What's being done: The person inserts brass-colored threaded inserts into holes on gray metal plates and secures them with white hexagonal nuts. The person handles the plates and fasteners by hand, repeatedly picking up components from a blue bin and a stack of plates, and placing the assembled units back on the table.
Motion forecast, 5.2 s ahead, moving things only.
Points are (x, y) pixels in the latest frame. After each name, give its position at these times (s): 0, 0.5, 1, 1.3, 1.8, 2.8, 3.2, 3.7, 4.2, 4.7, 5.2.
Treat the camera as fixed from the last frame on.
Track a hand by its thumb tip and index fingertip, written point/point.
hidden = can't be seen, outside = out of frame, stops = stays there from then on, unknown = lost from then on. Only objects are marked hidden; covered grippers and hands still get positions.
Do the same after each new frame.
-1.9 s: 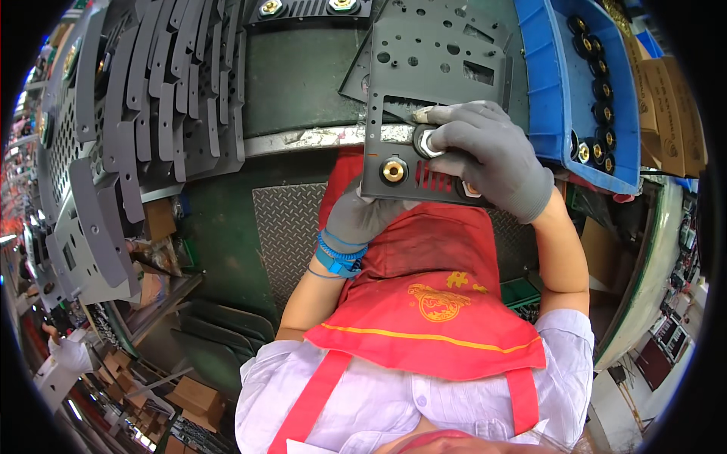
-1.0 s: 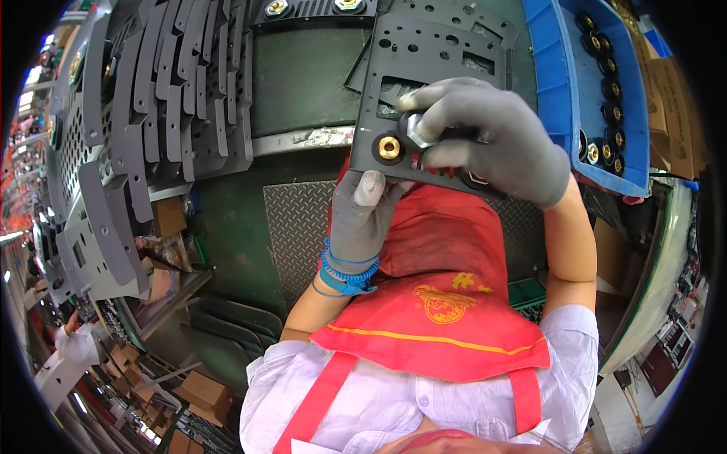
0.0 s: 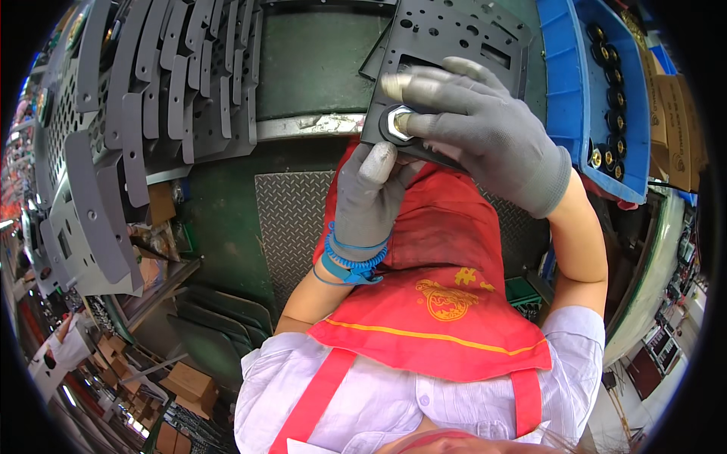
gray metal plate with cutouts: (448, 66) (453, 66) (450, 68) (445, 68) (433, 34) outside stops
gray metal plate with cutouts: (371, 61) (371, 61) (371, 61) (371, 61) (401, 60) (453, 62) (462, 91) stops
black terminal with brass insert: (401, 124) (402, 123) (402, 124) (398, 125) (381, 66) outside stops
silver hex nut with black washer: (398, 124) (400, 123) (400, 128) (397, 127) (381, 69) outside stops
black terminal with brass insert: hidden hidden hidden hidden hidden hidden (600, 48) (634, 107) (473, 170) (444, 177) (416, 185)
silver hex nut with black washer: hidden hidden hidden hidden hidden hidden hidden (624, 94) (489, 169) (454, 177) (419, 185)
left hand: (379, 148)/(404, 125) (379, 147)/(407, 124) (376, 146)/(405, 128) (371, 146)/(398, 127) (343, 113)/(372, 84) (427, 127)/(424, 107) (422, 166)/(416, 144) (441, 177)/(431, 137) (468, 206)/(467, 168) (419, 181)/(450, 176) (384, 187)/(425, 174)
right hand: (427, 144)/(411, 121) (414, 144)/(414, 122) (414, 139)/(405, 115) (416, 141)/(433, 129) (450, 147)/(410, 39) outside (603, 71)/(600, 42) (620, 136)/(627, 85) (495, 180)/(481, 146) (453, 263)/(444, 269) (423, 219)/(429, 190)

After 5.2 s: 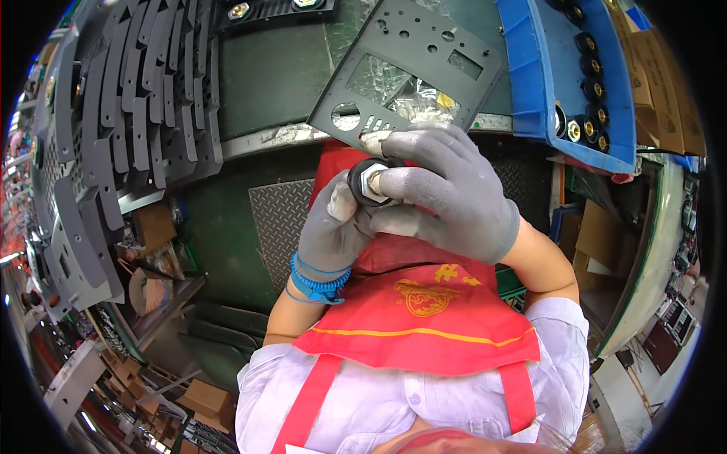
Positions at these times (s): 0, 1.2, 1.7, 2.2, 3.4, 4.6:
gray metal plate with cutouts: (407, 79) (403, 96) (408, 87) (410, 87) (412, 80) (404, 75)
black terminal with brass insert: (369, 183) (425, 159) (419, 150) (421, 150) (416, 141) (424, 135)
silver hex nut with black washer: (373, 183) (426, 111) (418, 150) (419, 149) (416, 142) (423, 134)
black terminal with brass insert: (559, 120) (559, 120) (559, 120) (559, 120) (551, 121) (384, 179)
left hand: (336, 189)/(384, 171) (390, 174)/(419, 149) (391, 162)/(415, 140) (394, 162)/(422, 143) (390, 152)/(413, 144) (368, 205)/(378, 171)
right hand: (380, 217)/(377, 187) (432, 139)/(437, 117) (436, 170)/(428, 151) (436, 171)/(435, 149) (564, 133)/(537, 87) (398, 213)/(400, 161)

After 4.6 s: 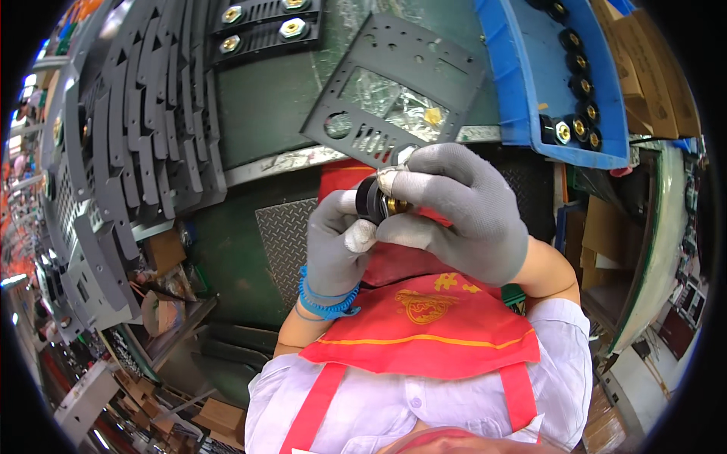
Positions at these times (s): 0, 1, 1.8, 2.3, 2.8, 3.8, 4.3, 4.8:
gray metal plate with cutouts: (395, 96) (395, 96) (395, 96) (395, 96) (395, 96) (405, 121) (405, 119) (404, 114)
black terminal with brass insert: (409, 157) hidden hidden hidden hidden (454, 186) hidden hidden
silver hex nut with black washer: (408, 155) hidden hidden hidden hidden (453, 187) hidden hidden
black terminal with brass insert: (376, 200) (342, 216) (350, 206) (372, 203) (366, 190) (379, 182) (377, 177) (370, 174)
silver hex nut with black washer: (384, 201) (338, 220) (344, 205) (364, 205) (346, 209) (404, 157) (369, 180) (362, 178)
left hand: (362, 226)/(371, 193) (311, 237)/(348, 192) (316, 209)/(376, 191) (355, 196)/(388, 192) (336, 200)/(373, 185) (359, 198)/(387, 166) (328, 180)/(377, 161) (326, 175)/(373, 159)
right hand: (390, 232)/(386, 185) (377, 157)/(382, 135) (366, 228)/(362, 206) (384, 221)/(381, 199) (366, 221)/(375, 195) (427, 173)/(421, 155) (403, 193)/(384, 174) (397, 192)/(378, 174)

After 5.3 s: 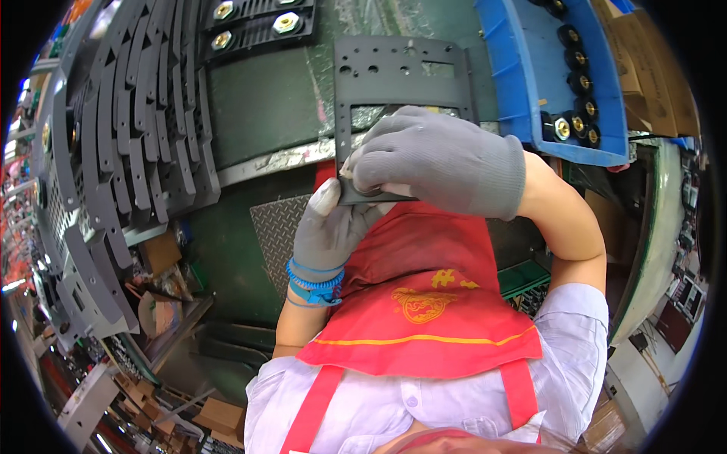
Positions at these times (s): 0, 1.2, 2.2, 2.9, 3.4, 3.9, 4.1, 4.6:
gray metal plate with cutouts: (403, 113) (386, 105) (267, 5) outside stops
black terminal with brass insert: hidden (354, 167) (222, 11) stops
silver hex nut with black washer: (351, 170) (332, 170) (222, 12) stops
left hand: (320, 180)/(366, 160) (314, 172)/(360, 153) (266, 95)/(262, 81) (272, 99)/(273, 87) outside outside outside unknown
right hand: (385, 192)/(376, 178) (374, 180)/(360, 164) (258, 41)/(246, 4) outside unknown

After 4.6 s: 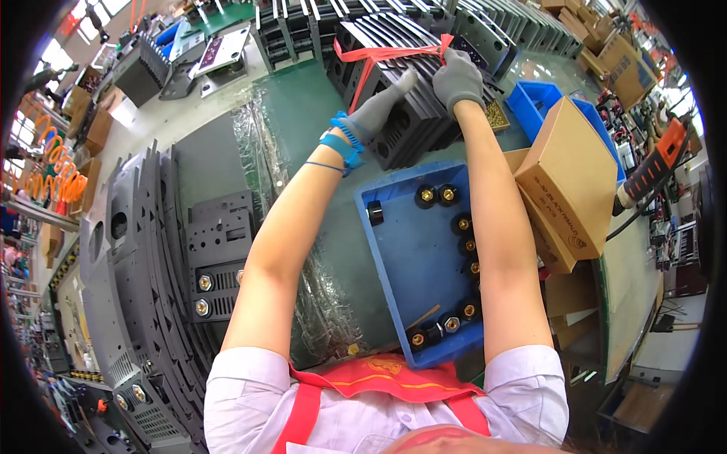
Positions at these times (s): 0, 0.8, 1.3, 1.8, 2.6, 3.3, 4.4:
red-strapped bundle of plates: (400, 82) (399, 74) (398, 76) (435, 85) (431, 80) (442, 114) hidden
small stack of gray plates: hidden hidden hidden (345, 108) (257, 193) (312, 323) (333, 329)
small stack of gray plates: hidden hidden hidden hidden hidden (324, 157) (309, 294)
left hand: (432, 102)/(424, 109) (426, 69)/(433, 76) (438, 88)/(444, 86) (382, 111)/(367, 131) (222, 145)/(251, 200) (258, 340)/(286, 365) (276, 349)/(272, 320)
right hand: (446, 66)/(447, 55) (448, 72)/(443, 72) (423, 69)/(419, 63) (383, 51)/(407, 70) (367, 67)/(352, 58) (312, 128)/(312, 150) (288, 351)/(300, 326)

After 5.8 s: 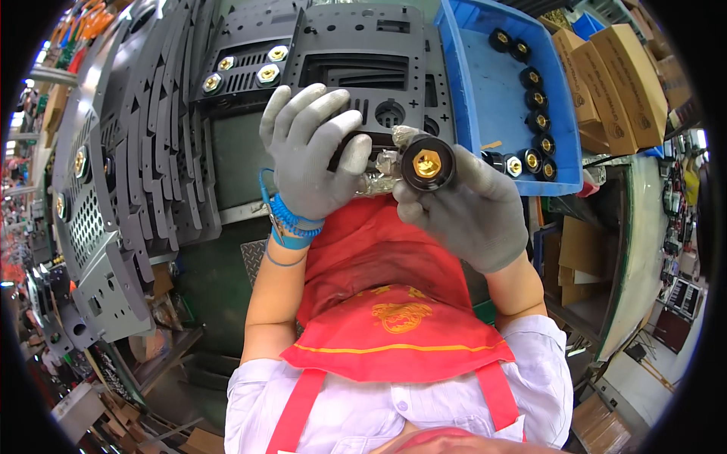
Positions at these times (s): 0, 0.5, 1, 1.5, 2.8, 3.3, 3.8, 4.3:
small stack of gray plates: (358, 70) (358, 70) (358, 70) (358, 70) (352, 76) (365, 107) (358, 95) (358, 96)
black terminal with brass insert: (428, 165) (391, 215) (364, 218) (339, 225) (334, 160) (343, 161) (334, 147) (337, 150)
silver hex nut with black washer: hidden hidden (359, 219) (324, 231) (328, 71) (332, 101) (310, 152) (309, 158)
left hand: (359, 136)/(352, 118) (384, 246)/(374, 219) (347, 250)/(343, 219) (288, 236)/(323, 212) (287, 172)/(323, 155) (297, 188)/(328, 158) (273, 164)/(322, 151) (269, 169)/(322, 154)
right hand: (473, 142)/(405, 137) (398, 203)/(386, 200) (363, 249)/(349, 238) (366, 197)/(357, 171) (330, 87)/(337, 66) (336, 117)/(335, 98) (333, 157)/(318, 137) (336, 164)/(310, 148)

